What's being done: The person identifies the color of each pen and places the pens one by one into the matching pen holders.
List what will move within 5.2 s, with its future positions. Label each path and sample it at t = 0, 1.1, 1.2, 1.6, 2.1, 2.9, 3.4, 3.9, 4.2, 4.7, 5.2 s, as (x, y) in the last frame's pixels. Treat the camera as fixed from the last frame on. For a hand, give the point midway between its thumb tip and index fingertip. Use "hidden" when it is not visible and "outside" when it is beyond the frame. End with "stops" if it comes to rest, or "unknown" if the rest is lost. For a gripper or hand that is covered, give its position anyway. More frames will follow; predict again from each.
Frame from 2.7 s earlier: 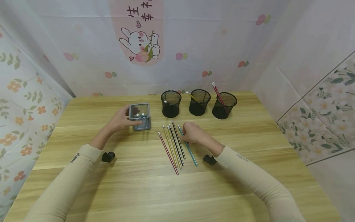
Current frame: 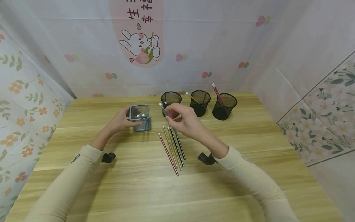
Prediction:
teal pencil: (167, 116) (155, 101) (154, 101) (148, 102) (145, 110) (145, 111) (145, 116) (134, 118) stops
right hand: (168, 116) (157, 101) (156, 101) (149, 103) (146, 108) (144, 111) (146, 114) (156, 115) (164, 115) (173, 118) (179, 125)

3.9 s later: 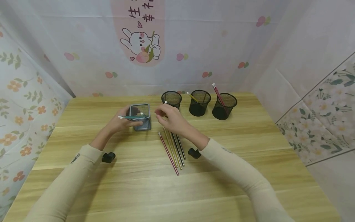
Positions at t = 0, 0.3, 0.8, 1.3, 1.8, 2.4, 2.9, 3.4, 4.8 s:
right hand: (157, 115) (164, 115) (174, 118) (179, 125) (181, 131) (179, 134) (180, 135) (181, 135) (180, 130)

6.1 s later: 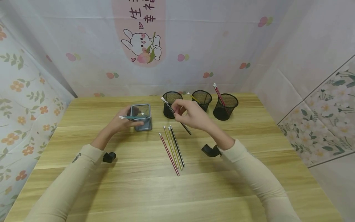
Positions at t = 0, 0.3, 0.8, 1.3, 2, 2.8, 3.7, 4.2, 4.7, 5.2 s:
black pencil: (176, 116) (179, 107) (182, 96) (186, 91) (183, 92) (175, 102) (172, 106) stops
right hand: (176, 114) (179, 106) (183, 95) (188, 91) (185, 92) (178, 100) (178, 104) (180, 108) (178, 115) (177, 125)

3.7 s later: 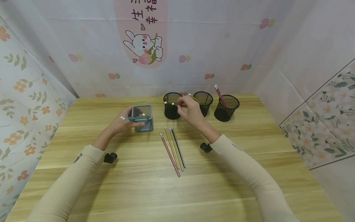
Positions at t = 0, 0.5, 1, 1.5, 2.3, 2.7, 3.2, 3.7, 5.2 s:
black pencil: (179, 147) (179, 147) (179, 147) (179, 147) (180, 147) (181, 147) (181, 147) (183, 147) (181, 118)
right hand: (179, 105) (181, 109) (179, 116) (178, 125) (179, 137) (179, 139) (180, 138) (179, 139) (180, 111)

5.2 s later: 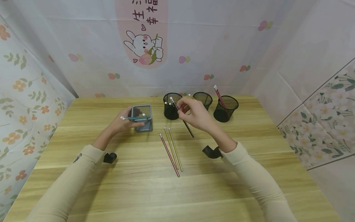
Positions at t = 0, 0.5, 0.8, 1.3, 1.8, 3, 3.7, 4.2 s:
black pencil: (182, 118) (187, 102) (192, 94) (194, 90) (185, 95) (175, 107) stops
right hand: (180, 111) (188, 97) (195, 91) (198, 87) (190, 93) (176, 104) (178, 106) (180, 104)

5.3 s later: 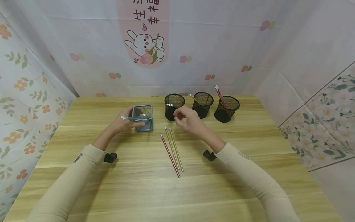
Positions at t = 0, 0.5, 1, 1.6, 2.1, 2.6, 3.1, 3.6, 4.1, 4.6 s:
yellow pencil: (176, 150) (176, 150) (176, 150) (178, 150) (179, 149) (181, 148) (184, 137) (187, 125) (192, 115) (201, 96)
right hand: (177, 117) (176, 133) (175, 139) (176, 141) (177, 142) (178, 140) (182, 128) (187, 117) (193, 108) (204, 90)

